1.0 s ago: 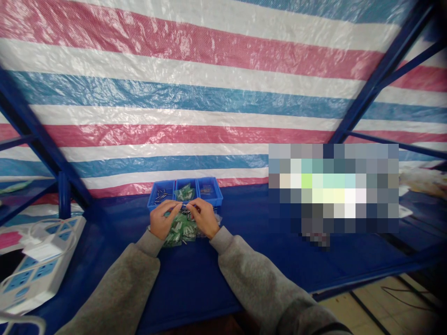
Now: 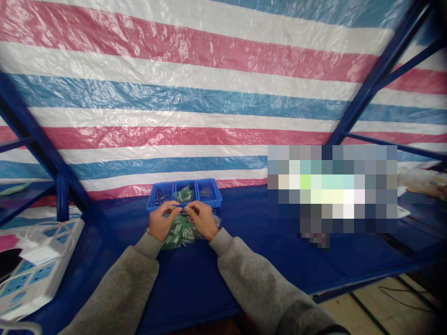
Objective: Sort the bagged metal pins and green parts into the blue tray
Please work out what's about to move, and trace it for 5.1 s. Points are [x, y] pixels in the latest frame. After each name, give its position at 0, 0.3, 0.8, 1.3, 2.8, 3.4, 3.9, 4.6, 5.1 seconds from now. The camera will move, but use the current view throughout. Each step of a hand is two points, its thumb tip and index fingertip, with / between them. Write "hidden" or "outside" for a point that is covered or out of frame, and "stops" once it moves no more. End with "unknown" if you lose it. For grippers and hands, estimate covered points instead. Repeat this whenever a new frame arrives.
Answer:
left hand: [180, 209]/[179, 205] [180, 208]/[180, 207] [175, 207]/[177, 205] [167, 203]/[173, 196] [179, 211]/[182, 209] [179, 212]/[182, 208] [179, 211]/[181, 210] [181, 208]/[180, 202] [176, 205]/[177, 203]
right hand: [186, 208]/[185, 212] [190, 205]/[188, 211] [190, 206]/[187, 207] [191, 216]/[193, 216] [191, 206]/[189, 208] [189, 206]/[187, 208] [188, 207]/[187, 208] [189, 206]/[189, 213] [192, 202]/[187, 207]

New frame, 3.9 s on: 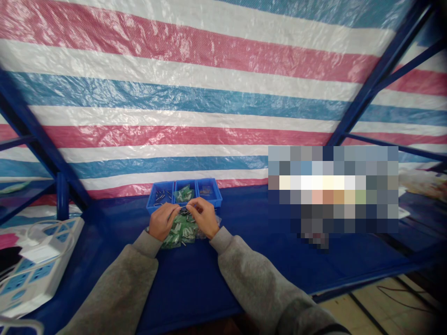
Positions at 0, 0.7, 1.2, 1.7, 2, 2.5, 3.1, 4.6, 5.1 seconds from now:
left hand: [179, 211]/[181, 210] [181, 208]/[180, 202] [177, 205]/[177, 203] [177, 207]/[179, 205] [177, 207]/[179, 200] [178, 208]/[180, 201] [179, 209]/[179, 219] [172, 205]/[174, 203] [174, 206]/[176, 204]
right hand: [188, 207]/[187, 208] [189, 206]/[189, 213] [192, 202]/[187, 207] [196, 201]/[190, 206] [192, 203]/[190, 200] [185, 209]/[185, 211] [187, 207]/[186, 206] [188, 218]/[191, 216] [189, 218]/[191, 214]

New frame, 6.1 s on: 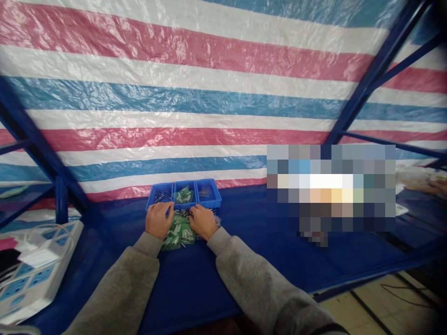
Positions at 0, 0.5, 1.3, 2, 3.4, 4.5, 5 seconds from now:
left hand: [173, 208]/[175, 205] [173, 208]/[175, 205] [174, 208]/[176, 205] [181, 213]/[184, 206] [179, 212]/[180, 210] stops
right hand: [191, 216]/[192, 215] [193, 217]/[191, 215] [193, 216]/[192, 213] [196, 201]/[193, 198] [189, 205]/[188, 213] [186, 206]/[186, 217] [194, 200]/[190, 213]

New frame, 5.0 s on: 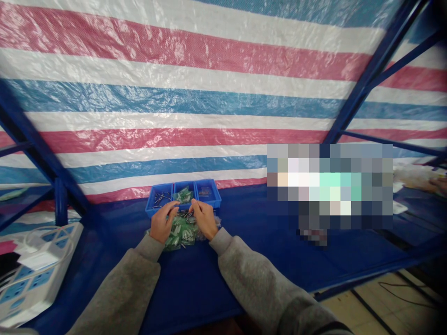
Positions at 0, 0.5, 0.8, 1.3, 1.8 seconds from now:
small metal pin: [184, 205] [181, 210] [179, 214] [182, 208] [183, 208]
left hand: [178, 209]/[180, 205] [179, 210]/[178, 201] [178, 211]/[177, 202] [178, 210]/[178, 213] [178, 210]/[179, 214]
right hand: [194, 200]/[190, 214] [184, 211]/[182, 212] [181, 215]/[180, 217] [186, 209]/[185, 210] [188, 206]/[187, 213]

